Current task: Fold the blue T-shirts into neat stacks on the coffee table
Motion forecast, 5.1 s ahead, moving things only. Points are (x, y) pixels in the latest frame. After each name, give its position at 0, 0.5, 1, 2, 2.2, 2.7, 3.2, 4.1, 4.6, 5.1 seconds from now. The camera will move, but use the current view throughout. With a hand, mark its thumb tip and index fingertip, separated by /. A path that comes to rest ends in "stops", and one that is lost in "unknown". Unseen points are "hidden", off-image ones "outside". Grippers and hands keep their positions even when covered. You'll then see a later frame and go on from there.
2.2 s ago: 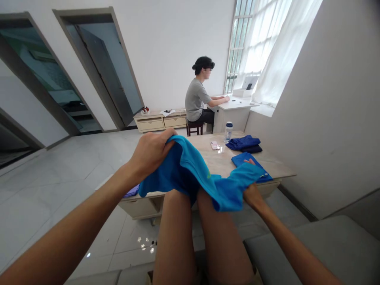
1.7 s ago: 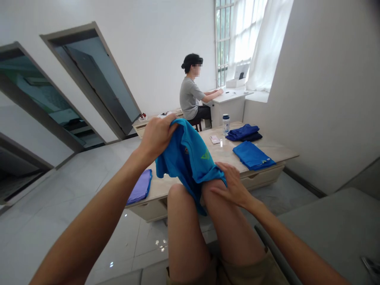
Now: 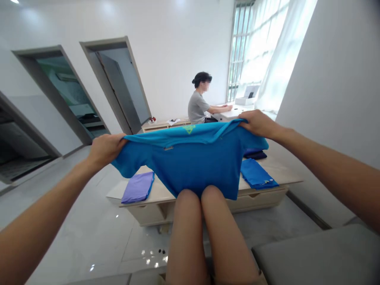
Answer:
turquoise T-shirt with printed logos: (193, 162) (191, 181) (191, 180) (185, 183) (189, 174) (188, 176) (190, 178) (193, 181) stops
left hand: (127, 138)/(122, 142) (139, 168)/(140, 172) (138, 181)/(142, 184) (124, 171)/(127, 172) (126, 169)/(129, 170) (114, 166)/(118, 166) (114, 173)/(119, 171) (154, 168)/(152, 169) (179, 179)/(176, 173) (178, 163)/(176, 159)

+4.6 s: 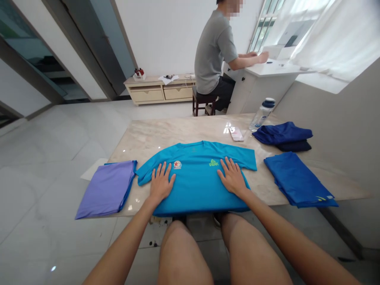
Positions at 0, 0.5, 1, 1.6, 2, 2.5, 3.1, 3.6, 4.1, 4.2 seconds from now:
turquoise T-shirt with printed logos: (198, 178) (197, 171) (195, 171) (197, 178) (197, 179) (196, 174) (199, 179) (199, 184) stops
left hand: (174, 175)/(171, 164) (174, 148)/(171, 140) (166, 196)/(166, 182) (157, 220)/(156, 220) (153, 220)/(154, 210) (173, 172)/(168, 162) (173, 194)/(168, 182) (158, 189)/(157, 194) stops
right hand: (219, 171)/(221, 160) (212, 146)/(214, 138) (227, 192)/(222, 178) (244, 211)/(242, 213) (250, 210)/(244, 199) (218, 169)/(221, 158) (224, 189)/(225, 176) (254, 169)/(258, 169) (252, 159)/(253, 161) (252, 158)/(253, 161)

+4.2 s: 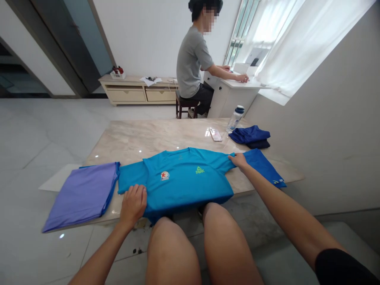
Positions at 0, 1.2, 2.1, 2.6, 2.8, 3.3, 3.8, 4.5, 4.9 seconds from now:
turquoise T-shirt with printed logos: (184, 182) (183, 182) (182, 181) (191, 181) (190, 180) (192, 179) (188, 180) (179, 152) (180, 168)
left hand: (146, 189)/(146, 194) (144, 190)/(146, 191) (133, 174)/(130, 174) (168, 162)/(164, 162) (174, 169)/(172, 166) (172, 178)/(172, 168) (161, 161)/(156, 159) (151, 118)/(146, 115) (144, 176)/(151, 173)
right hand: (229, 155)/(230, 158) (205, 168)/(204, 161) (224, 168)/(223, 165) (225, 169)/(223, 166) (225, 169)/(223, 166) (225, 169)/(224, 166) (204, 157)/(205, 154) (201, 117)/(203, 116) (213, 165)/(208, 164)

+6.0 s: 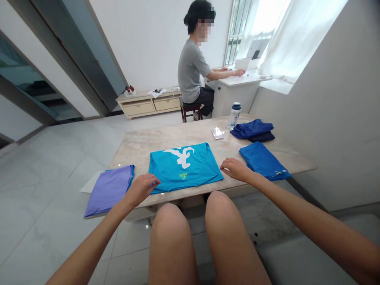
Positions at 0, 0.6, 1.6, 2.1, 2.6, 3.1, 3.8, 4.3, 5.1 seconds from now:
turquoise T-shirt with printed logos: (185, 167) hidden (185, 176) (183, 176) (181, 175) (179, 176) (178, 178) stops
right hand: (222, 169)/(220, 170) (222, 155)/(220, 157) (200, 145)/(200, 149) (180, 149)/(180, 152) (179, 153)/(178, 154) (192, 155)/(192, 150) (192, 156)/(191, 155) (192, 167)/(191, 163) (184, 164)/(188, 165)

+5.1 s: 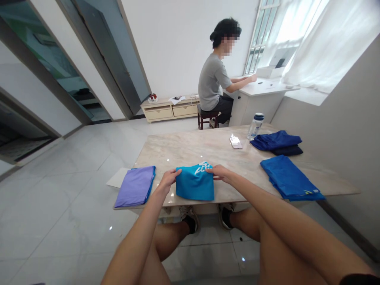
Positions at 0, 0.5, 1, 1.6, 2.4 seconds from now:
turquoise T-shirt with printed logos: (195, 182) (187, 168) (185, 164) (193, 186) (190, 179)
left hand: (184, 169)/(183, 172) (171, 165)/(170, 167) (173, 175)/(172, 175) (179, 184)/(175, 189) (179, 176)/(179, 171)
right hand: (203, 170)/(207, 171) (200, 154)/(206, 157) (200, 163)/(205, 167) (202, 178)/(210, 180) (197, 169)/(197, 163)

